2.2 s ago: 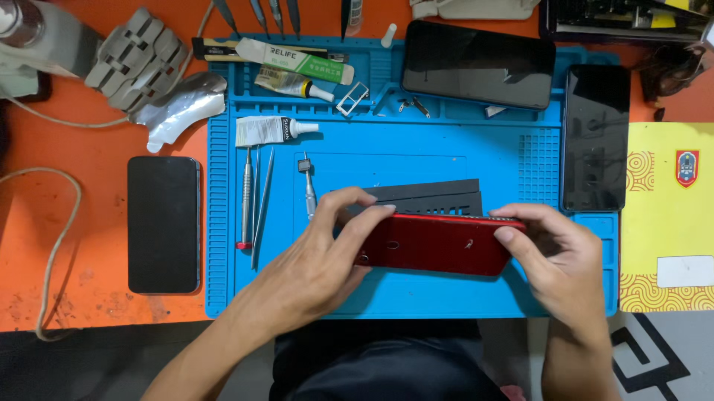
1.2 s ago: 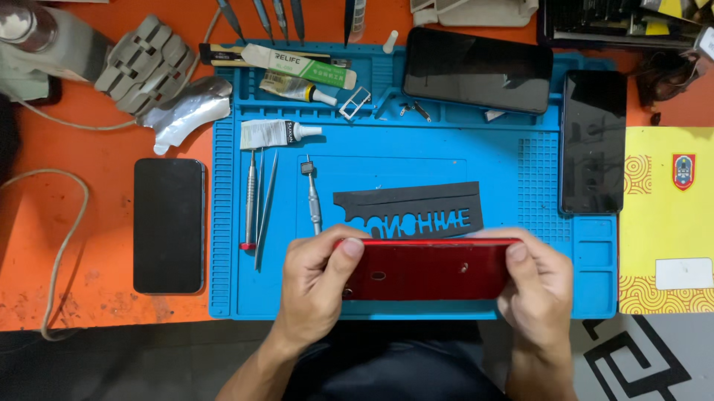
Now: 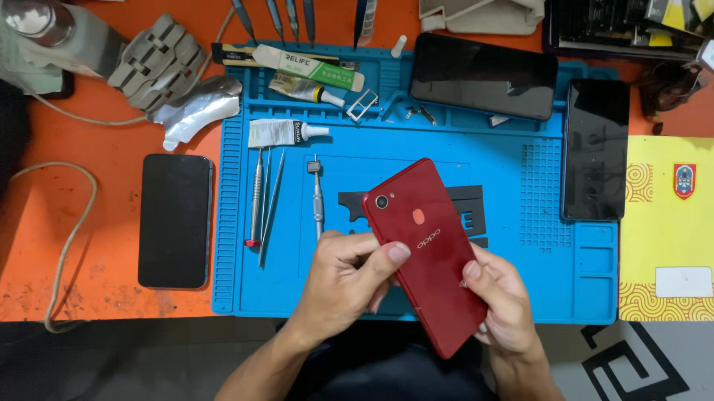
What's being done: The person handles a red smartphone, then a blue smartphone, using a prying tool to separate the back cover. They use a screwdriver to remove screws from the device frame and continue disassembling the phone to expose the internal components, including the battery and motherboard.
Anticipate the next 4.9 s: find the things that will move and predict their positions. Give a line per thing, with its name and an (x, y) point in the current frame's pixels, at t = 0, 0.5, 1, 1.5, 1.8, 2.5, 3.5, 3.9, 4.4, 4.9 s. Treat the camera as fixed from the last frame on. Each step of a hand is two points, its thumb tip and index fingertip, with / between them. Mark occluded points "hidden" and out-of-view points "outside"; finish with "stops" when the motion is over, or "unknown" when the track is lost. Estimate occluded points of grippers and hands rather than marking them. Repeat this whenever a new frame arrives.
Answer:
red Oppo smartphone: (428, 258) (441, 252) (472, 227) (459, 261) (438, 269) (437, 274) (419, 237) (440, 234) (439, 274) (423, 257)
left hand: (405, 257)/(394, 293) (441, 293)/(446, 290) (470, 316)/(456, 302) (429, 308)/(427, 267) (410, 299)/(417, 275) (413, 299)/(417, 283) (392, 257)/(400, 239) (387, 256)/(400, 235) (405, 279)/(421, 255) (401, 274)/(400, 242)
right hand: (471, 268)/(435, 248) (483, 269)/(447, 249) (505, 266)/(474, 235) (500, 272)/(524, 223) (494, 280)/(495, 266) (504, 290)/(495, 269) (509, 228)/(504, 211) (497, 257)/(490, 205) (497, 292)/(456, 260) (467, 283)/(470, 269)

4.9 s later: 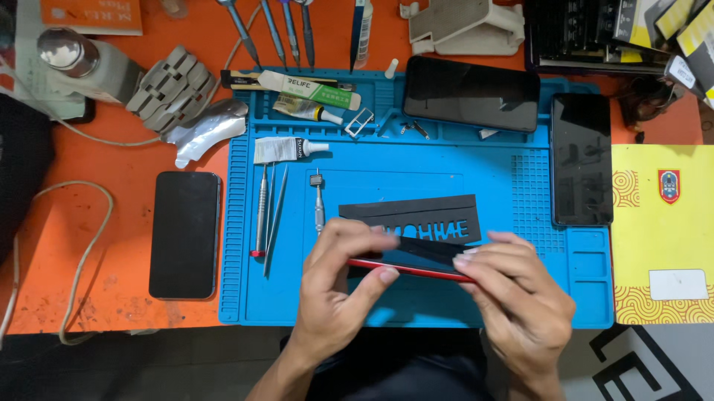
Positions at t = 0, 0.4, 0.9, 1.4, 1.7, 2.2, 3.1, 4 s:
red Oppo smartphone: (415, 261) (444, 254) (438, 261) (411, 277) (408, 246) (431, 231) (420, 218) (425, 219)
silver SIM tray: (359, 121) (359, 121) (359, 121) (359, 121) (359, 121) (361, 122) (383, 182) hidden
left hand: (393, 276)/(393, 247) (416, 294)/(401, 285) (398, 279)/(380, 217) (397, 265)/(397, 218) (403, 261)/(385, 209) (366, 150)/(352, 121) (386, 185)/(401, 172) (395, 203)/(410, 193)
right hand: (458, 285)/(460, 272) (455, 291)/(466, 276) (483, 264)/(485, 253) (406, 358)/(417, 249) (432, 291)/(417, 256) (454, 232)/(437, 215) (435, 217)/(432, 195) (435, 216)/(431, 194)

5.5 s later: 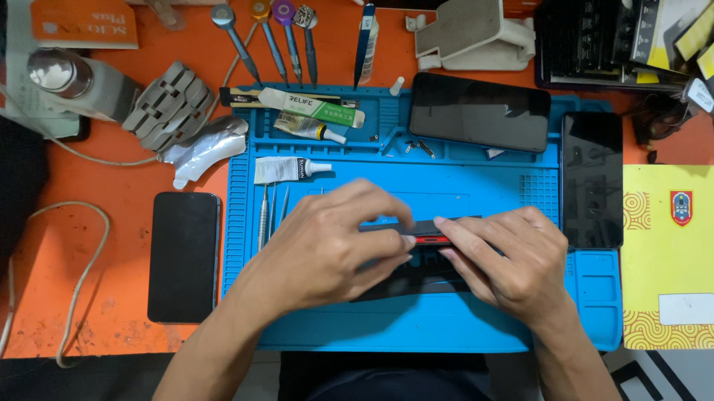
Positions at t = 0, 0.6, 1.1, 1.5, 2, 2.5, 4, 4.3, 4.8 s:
red Oppo smartphone: (431, 252) (427, 250) (443, 231) (422, 212) (416, 221) (402, 259) (625, 234) (640, 229) (638, 220)
dark smartphone with glossy screen: (591, 180) (591, 180) (591, 180) (591, 180) (591, 180) (591, 180) (591, 180) (604, 174) (618, 206)
left hand: (411, 253)/(396, 255) (391, 263)/(416, 234) (410, 227)/(415, 209) (419, 217)/(424, 180) (417, 249)/(456, 225) (361, 265)/(420, 250) (613, 238)/(647, 167) (575, 265)/(612, 199) (618, 300)/(631, 270)
right hand: (445, 247)/(440, 226) (443, 248)/(442, 225) (486, 227)/(476, 206) (464, 255)/(459, 201) (442, 281)/(444, 245) (428, 300)/(425, 256) (600, 284)/(705, 245) (615, 276)/outside (622, 266)/(705, 229)

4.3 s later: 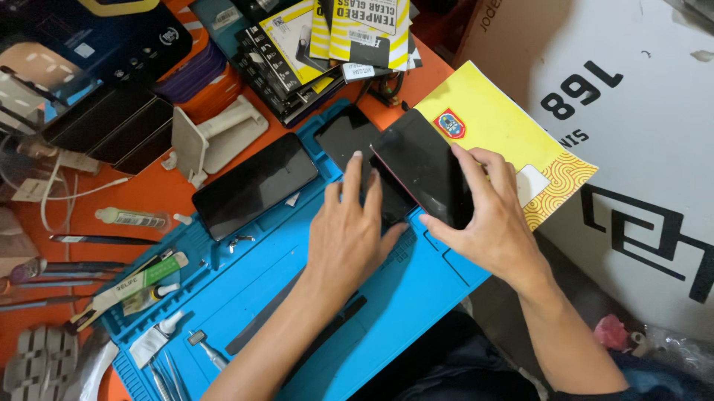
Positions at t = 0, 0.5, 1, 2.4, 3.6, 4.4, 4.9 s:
red Oppo smartphone: (426, 170) (414, 169) (386, 174) (401, 176) stops
blue smartphone: (255, 186) (255, 186) (255, 186) (256, 179) (288, 323) (310, 313) (305, 315)
dark smartphone with glossy screen: (363, 159) (375, 182) hidden hidden hidden hidden hidden
left hand: (406, 232)/(375, 176) (430, 248)/(419, 219) (400, 289)/(395, 274) (255, 276)/(233, 242) (257, 400)/(252, 354) (331, 391)/(263, 331) (237, 394)/(228, 384)
right hand: (425, 225)/(454, 152) (415, 218)/(435, 154) (386, 225)/(401, 167) (273, 196)/(257, 192) (311, 321)/(311, 254) (302, 352)/(308, 247) (298, 327)/(284, 266)

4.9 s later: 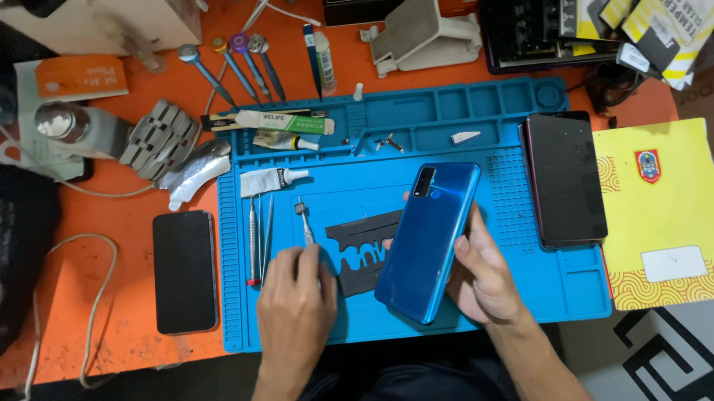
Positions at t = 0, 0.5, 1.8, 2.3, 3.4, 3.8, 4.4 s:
blue smartphone: (428, 242) (434, 250) (429, 249) (447, 259) (441, 249) (432, 264) (416, 264)
silver screwdriver with black end: (308, 235) (288, 243) stops
small white cap with pin: (358, 91) (358, 91) (358, 91) (358, 91) (386, 164) (382, 203) (363, 210)
left hand: (320, 271)/(319, 257) (452, 349)/(426, 264) (276, 254)/(266, 253) (365, 183)/(358, 176) (397, 175)/(394, 167) (391, 213)/(395, 208) (375, 218)/(379, 211)
right hand: (459, 246)/(445, 188) (447, 268)/(472, 181) (445, 245)/(468, 177) (455, 245)/(462, 186) (454, 242)/(476, 181) (433, 259)/(461, 189) (416, 264)/(451, 192)

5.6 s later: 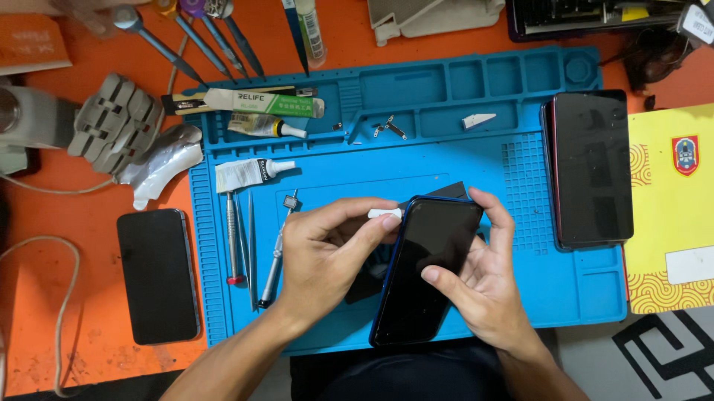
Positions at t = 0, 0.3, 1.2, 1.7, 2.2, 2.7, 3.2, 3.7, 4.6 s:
blue smartphone: (426, 271) (424, 271) (426, 272) (416, 276) (417, 281) (427, 286) (428, 288) (432, 295) (437, 296)
small white cap with pin: (384, 214) (384, 214) (331, 207) (307, 204) stops
left hand: (394, 225)/(397, 211) (396, 226)/(399, 214) (369, 227)/(377, 204) (381, 234)/(390, 225) (368, 240)/(386, 226) (389, 262)/(394, 234) (389, 264)/(389, 244) (387, 267)/(385, 248) (381, 266)/(369, 260)
right hand: (428, 277)/(473, 197) (425, 276)/(464, 199) (431, 277)/(477, 198) (415, 281)/(458, 198) (418, 281)/(457, 198) (431, 279)/(463, 193) stops

